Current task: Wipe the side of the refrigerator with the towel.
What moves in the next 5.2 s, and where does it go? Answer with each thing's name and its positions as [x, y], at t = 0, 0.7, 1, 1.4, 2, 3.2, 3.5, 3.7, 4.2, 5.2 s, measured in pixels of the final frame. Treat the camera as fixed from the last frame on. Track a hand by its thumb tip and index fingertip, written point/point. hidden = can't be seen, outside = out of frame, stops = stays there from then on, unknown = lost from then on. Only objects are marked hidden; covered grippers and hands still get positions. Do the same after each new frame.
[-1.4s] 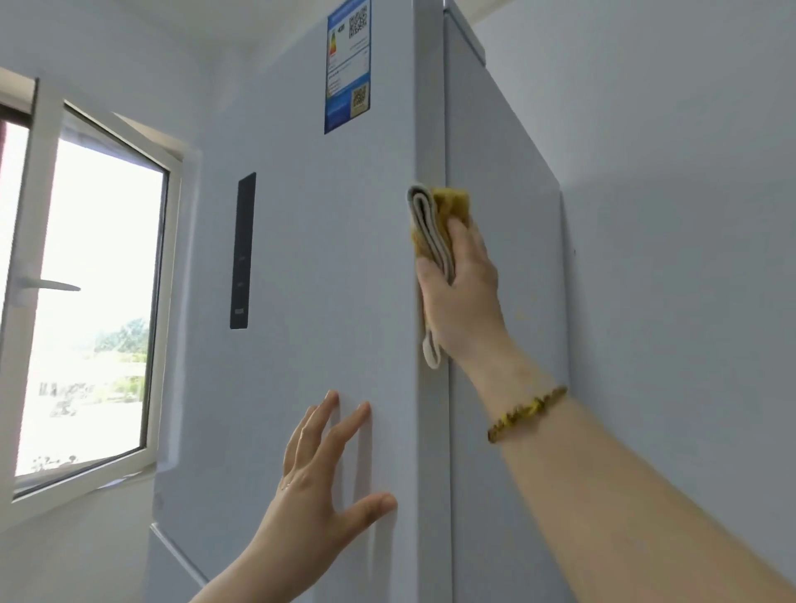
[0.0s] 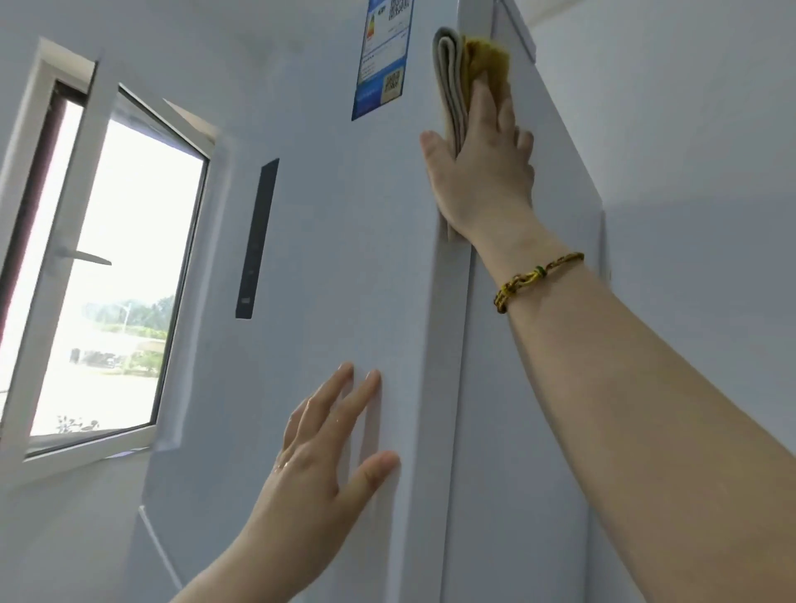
yellow towel with white trim: [468, 77] outside outside outside outside outside outside outside outside outside
left hand: [408, 490]/[370, 364] outside outside outside outside outside outside outside outside outside
right hand: [428, 125]/[477, 67] outside outside outside outside outside outside outside outside outside

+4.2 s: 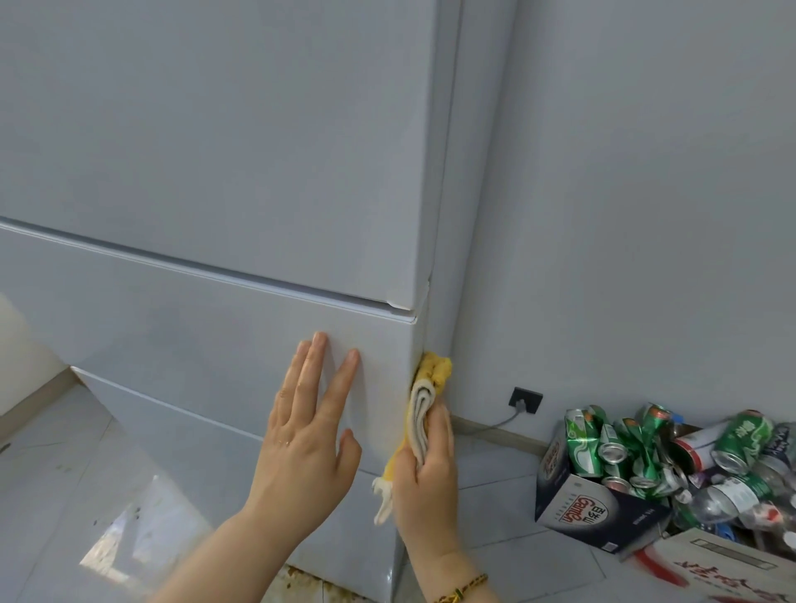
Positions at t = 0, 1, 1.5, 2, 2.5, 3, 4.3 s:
yellow towel with white trim: [420, 410] [420, 441] [411, 495] [404, 537] [400, 560] [401, 554] outside
left hand: [346, 423]/[354, 335] [352, 500]/[356, 459] [347, 503]/[351, 462] [350, 501]/[350, 461] [394, 542]/[370, 493] [390, 563]/[372, 521] [379, 540]/[358, 515]
right hand: [403, 441]/[415, 376] [414, 457]/[415, 433] [399, 505]/[409, 479] [395, 555]/[407, 511] [392, 581]/[404, 537] [391, 572]/[406, 531] [388, 596]/[397, 570]

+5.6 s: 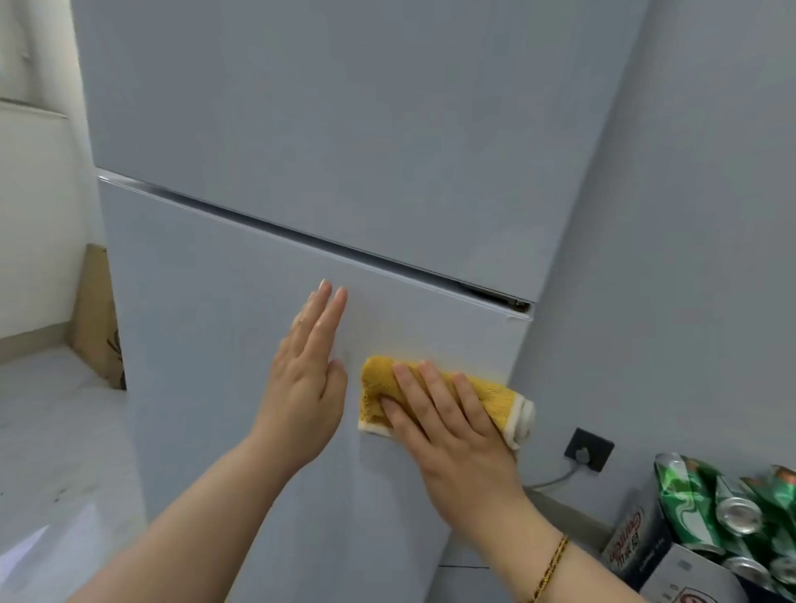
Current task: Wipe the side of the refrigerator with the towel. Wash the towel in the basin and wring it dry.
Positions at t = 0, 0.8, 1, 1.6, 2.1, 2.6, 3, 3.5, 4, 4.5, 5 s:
yellow towel with white trim: [442, 400] [528, 341] [447, 308] [410, 257] [392, 264] [416, 310] [206, 101] hidden hidden hidden hidden
left hand: [333, 355]/[346, 289] [344, 315]/[359, 234] [329, 295]/[326, 220] [305, 298]/[300, 224] [300, 297]/[304, 226] [296, 320]/[301, 243] outside/[146, 52] unknown
right hand: [422, 430]/[391, 382] [520, 352]/[473, 304] [427, 320]/[403, 275] [381, 275]/[366, 235] [363, 287]/[354, 254] [400, 324]/[365, 291] [241, 119]/[187, 33] unknown

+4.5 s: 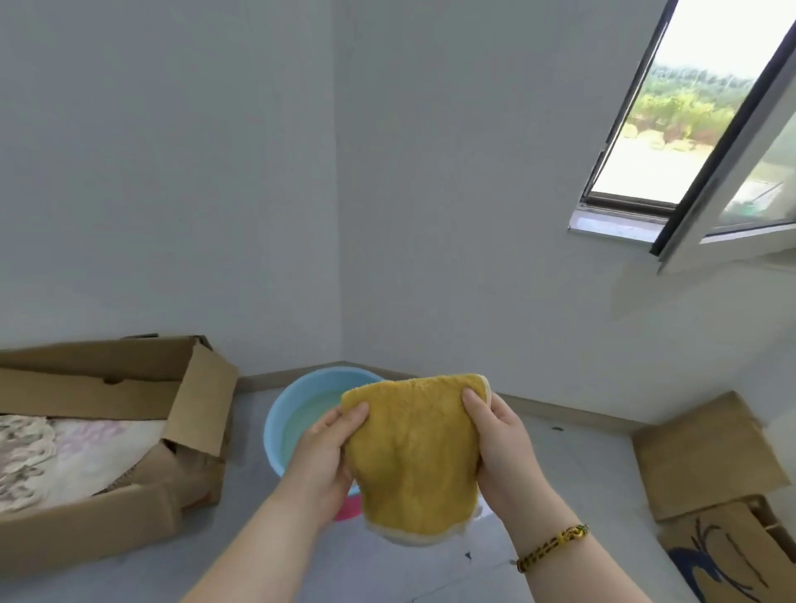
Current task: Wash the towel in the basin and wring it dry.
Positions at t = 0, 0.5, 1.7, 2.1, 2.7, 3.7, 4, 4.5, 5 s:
yellow towel with white trim: [414, 456] [334, 409] [328, 412] [331, 417] [325, 413] [340, 429] [338, 426] [327, 424] [327, 423]
left hand: [372, 410]/[383, 407] [306, 377]/[309, 383] [319, 400]/[326, 409] [320, 389]/[330, 403] [326, 396]/[325, 397] [333, 427]/[338, 417] [327, 444]/[332, 426] [331, 401]/[328, 410] [319, 391]/[320, 407]
right hand: [457, 392]/[442, 397] [349, 397]/[350, 389] [328, 407]/[329, 415] [332, 395]/[331, 405] [322, 429]/[330, 401] [343, 435]/[344, 432] [332, 436]/[338, 433] [339, 420]/[332, 418] [322, 440]/[327, 437]

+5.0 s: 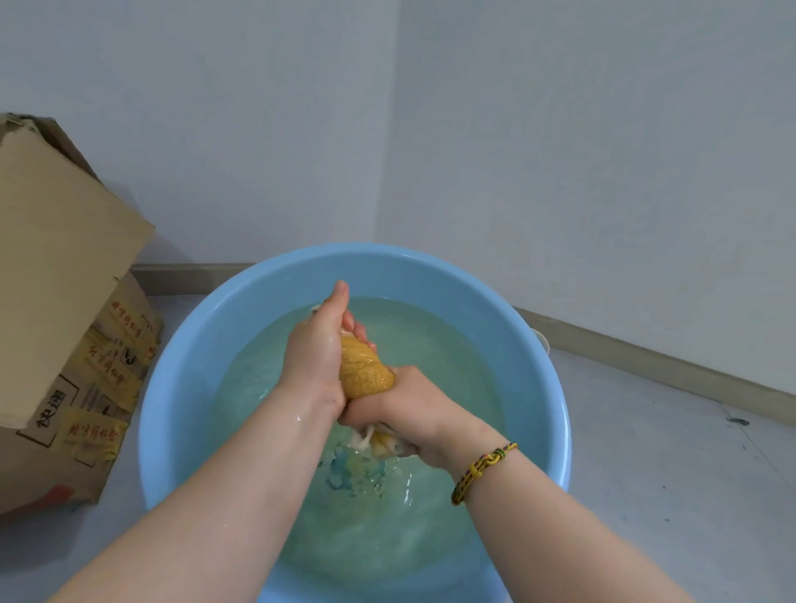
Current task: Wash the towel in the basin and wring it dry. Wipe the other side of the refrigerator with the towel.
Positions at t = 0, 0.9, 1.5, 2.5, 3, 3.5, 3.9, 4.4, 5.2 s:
yellow towel with white trim: [363, 375] [405, 414] [415, 388] [426, 337] hidden hidden hidden hidden hidden
left hand: [345, 277]/[346, 322] [421, 458]/[428, 421] [372, 364]/[378, 373] [429, 316]/[432, 298] unknown
right hand: [345, 423]/[363, 419] [450, 348]/[443, 360] [387, 418]/[416, 414] [396, 373]/[423, 362] unknown

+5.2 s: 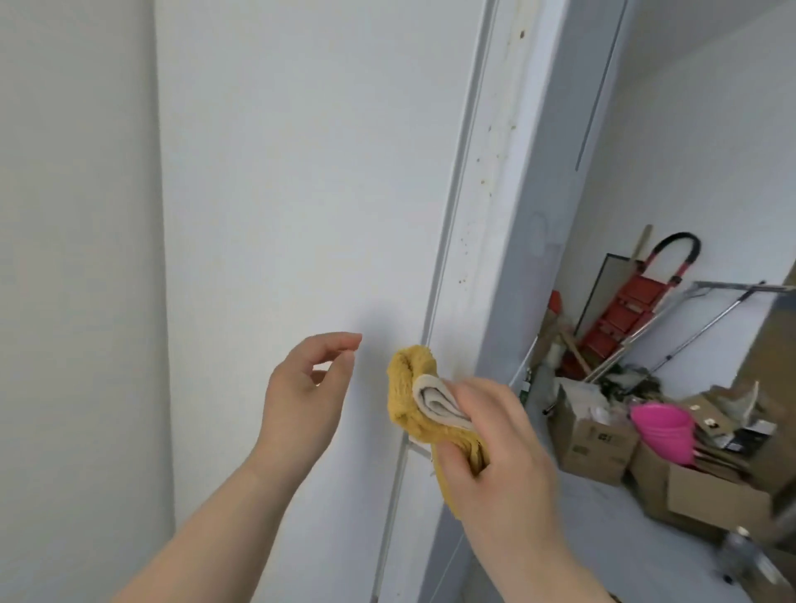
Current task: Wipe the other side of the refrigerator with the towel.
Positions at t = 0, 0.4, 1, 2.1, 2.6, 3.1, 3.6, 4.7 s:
yellow towel with white trim: [429, 416] [474, 254] [492, 232] outside outside outside outside [484, 203]
left hand: [345, 346]/[365, 338] [386, 265]/[394, 229] [397, 166]/[381, 102] [390, 144]/[381, 126] [404, 154]/[382, 90] [405, 121]/[383, 74] [400, 93]/[385, 87] [404, 120]/[366, 30]
right hand: [445, 435]/[430, 380] [507, 255]/[473, 224] [488, 263]/[486, 196] outside outside outside outside [487, 214]/[490, 185]

